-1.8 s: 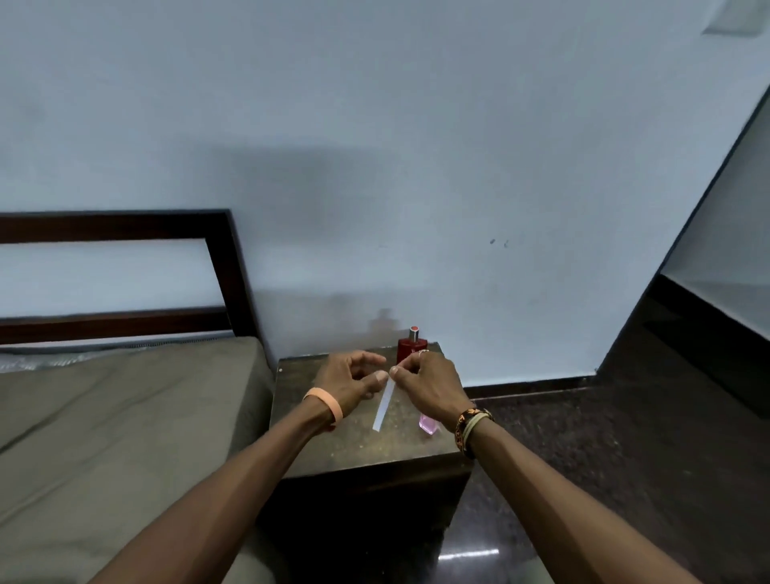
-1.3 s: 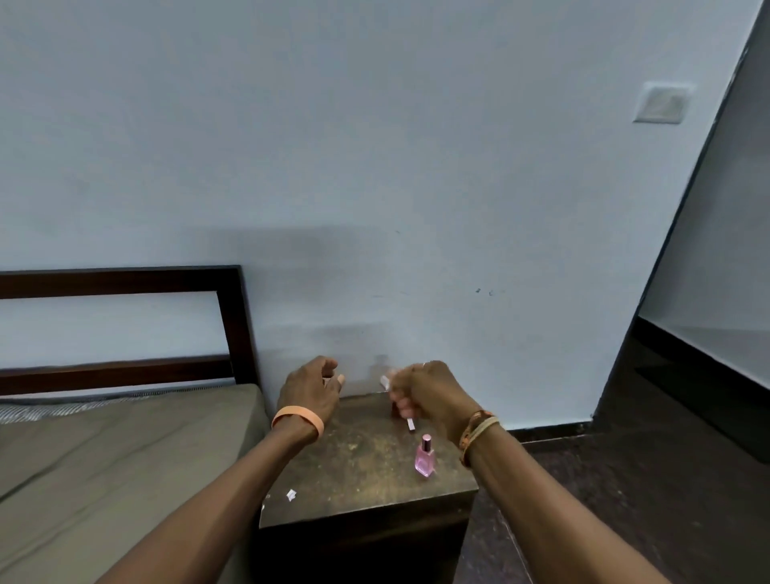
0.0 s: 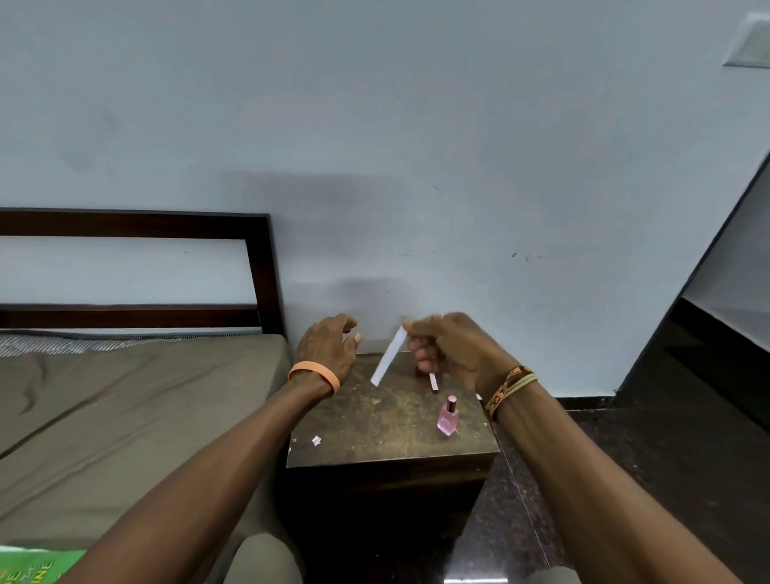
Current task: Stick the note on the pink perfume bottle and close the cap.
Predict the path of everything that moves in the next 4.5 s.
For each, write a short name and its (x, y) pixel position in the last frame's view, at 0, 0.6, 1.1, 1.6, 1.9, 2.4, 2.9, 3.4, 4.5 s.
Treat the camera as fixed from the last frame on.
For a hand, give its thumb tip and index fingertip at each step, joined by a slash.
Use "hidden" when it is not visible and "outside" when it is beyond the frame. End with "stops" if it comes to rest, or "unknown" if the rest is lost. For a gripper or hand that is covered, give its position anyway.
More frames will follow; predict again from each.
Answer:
white paper strip: (389, 356) (396, 365) (397, 338) (394, 383) (392, 355) (408, 329) (391, 342) (395, 376) (360, 401)
left hand: (356, 334)/(353, 322) (357, 337)/(351, 325) (357, 337)/(352, 326) (354, 342)/(350, 333) (355, 344)/(351, 335) (354, 343)/(352, 335) (351, 343)/(348, 335) (347, 343)/(345, 334) (360, 390)/(357, 380)
right hand: (404, 326)/(402, 338) (404, 342)/(405, 353) (405, 344)/(408, 354) (406, 355)/(404, 365) (407, 325)/(406, 336) (409, 344)/(412, 352) (408, 315)/(409, 323) (403, 340)/(407, 351) (365, 382)/(364, 387)

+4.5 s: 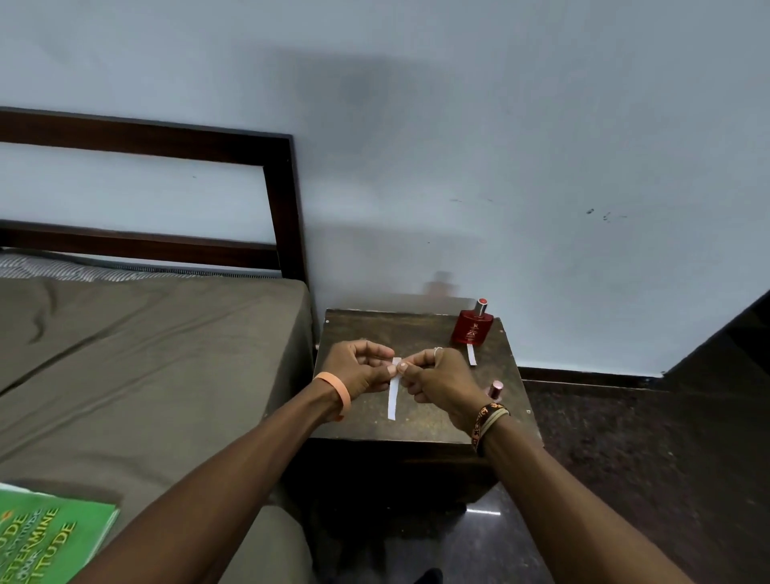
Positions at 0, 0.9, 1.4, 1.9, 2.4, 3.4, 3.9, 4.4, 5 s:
white paper strip: (393, 390) (375, 354) (388, 355) stops
left hand: (395, 374)/(391, 361) (374, 340)/(374, 335) (386, 342)/(388, 338) (387, 344)/(385, 337) (389, 338)/(389, 328) (504, 402)/(502, 394) (501, 400)/(497, 389) stops
right hand: (401, 366)/(399, 373) (379, 337)/(378, 344) (392, 339)/(392, 346) (393, 344)/(391, 348) (413, 320)/(411, 321) (498, 393)/(489, 384) (484, 387)/(496, 384) stops

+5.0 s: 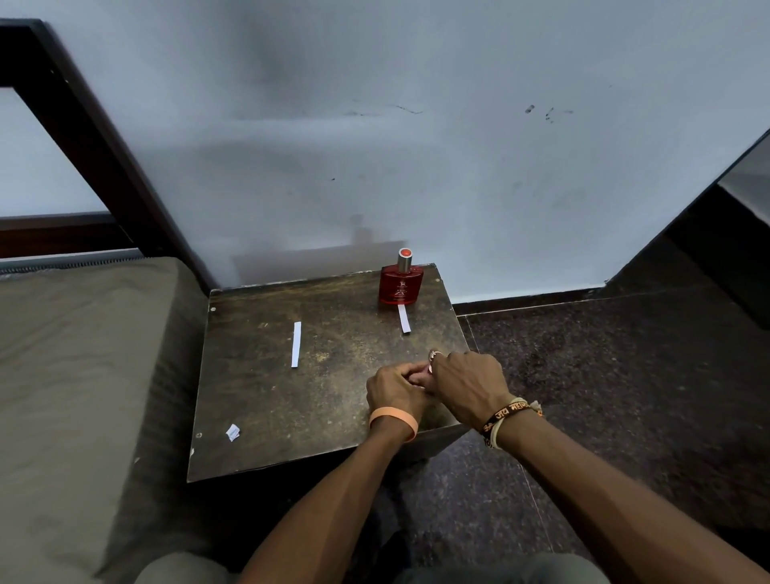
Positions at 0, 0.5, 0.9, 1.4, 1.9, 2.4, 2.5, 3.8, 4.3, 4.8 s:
pink perfume bottle: (425, 374) (424, 380) (425, 376) (423, 378) (426, 374) (426, 374) (425, 373) (426, 380) (426, 382) (344, 336)
left hand: (435, 385)/(428, 368) (440, 383)/(429, 367) (441, 386)/(431, 368) (439, 384)/(428, 367) (435, 382)/(427, 366) (440, 383)/(430, 367) (438, 381)/(430, 367) (442, 388)/(428, 367) (425, 387)/(423, 365) (330, 346)/(333, 327)
right hand: (412, 369)/(437, 358) (420, 374)/(431, 365) (414, 371)/(435, 366) (419, 375)/(428, 367) (414, 374)/(430, 353) (416, 372)/(435, 365) (414, 373)/(433, 364) (425, 382)/(431, 371) (417, 387)/(425, 372) (339, 346)/(344, 318)

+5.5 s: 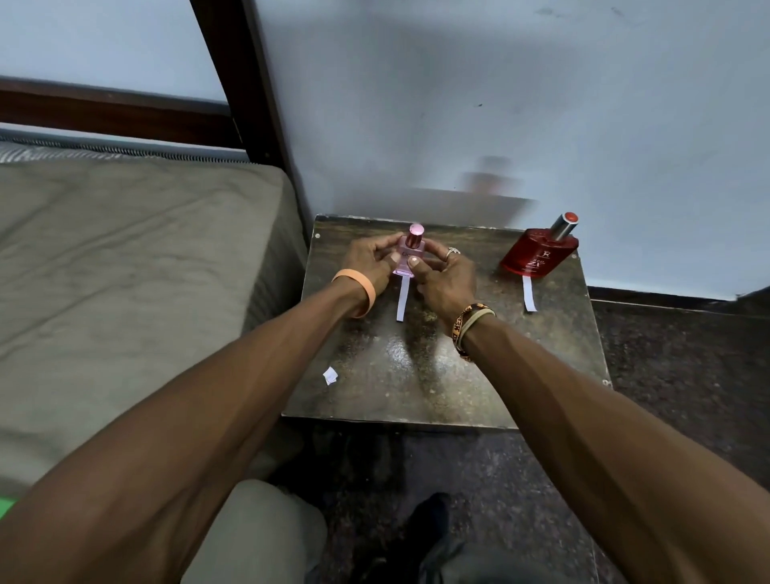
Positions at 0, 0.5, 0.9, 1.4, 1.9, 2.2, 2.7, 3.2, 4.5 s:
small white paper scrap: (330, 376) (330, 376) (330, 376) (330, 376) (330, 376) (330, 376) (327, 378) (336, 375) (580, 406)
left hand: (395, 259)/(398, 239) (395, 261)/(399, 241) (395, 264)/(399, 241) (394, 267)/(397, 240) (376, 275)/(372, 254) (322, 344)/(323, 334) (329, 388)/(327, 377) (326, 372)/(331, 368) (583, 399)/(592, 394)
right hand: (406, 263)/(411, 242) (406, 263)/(412, 244) (412, 264)/(415, 242) (414, 265)/(417, 239) (426, 270)/(441, 259) (367, 345)/(362, 346) (346, 382)/(323, 380) (343, 375)/(339, 378) (593, 401)/(588, 391)

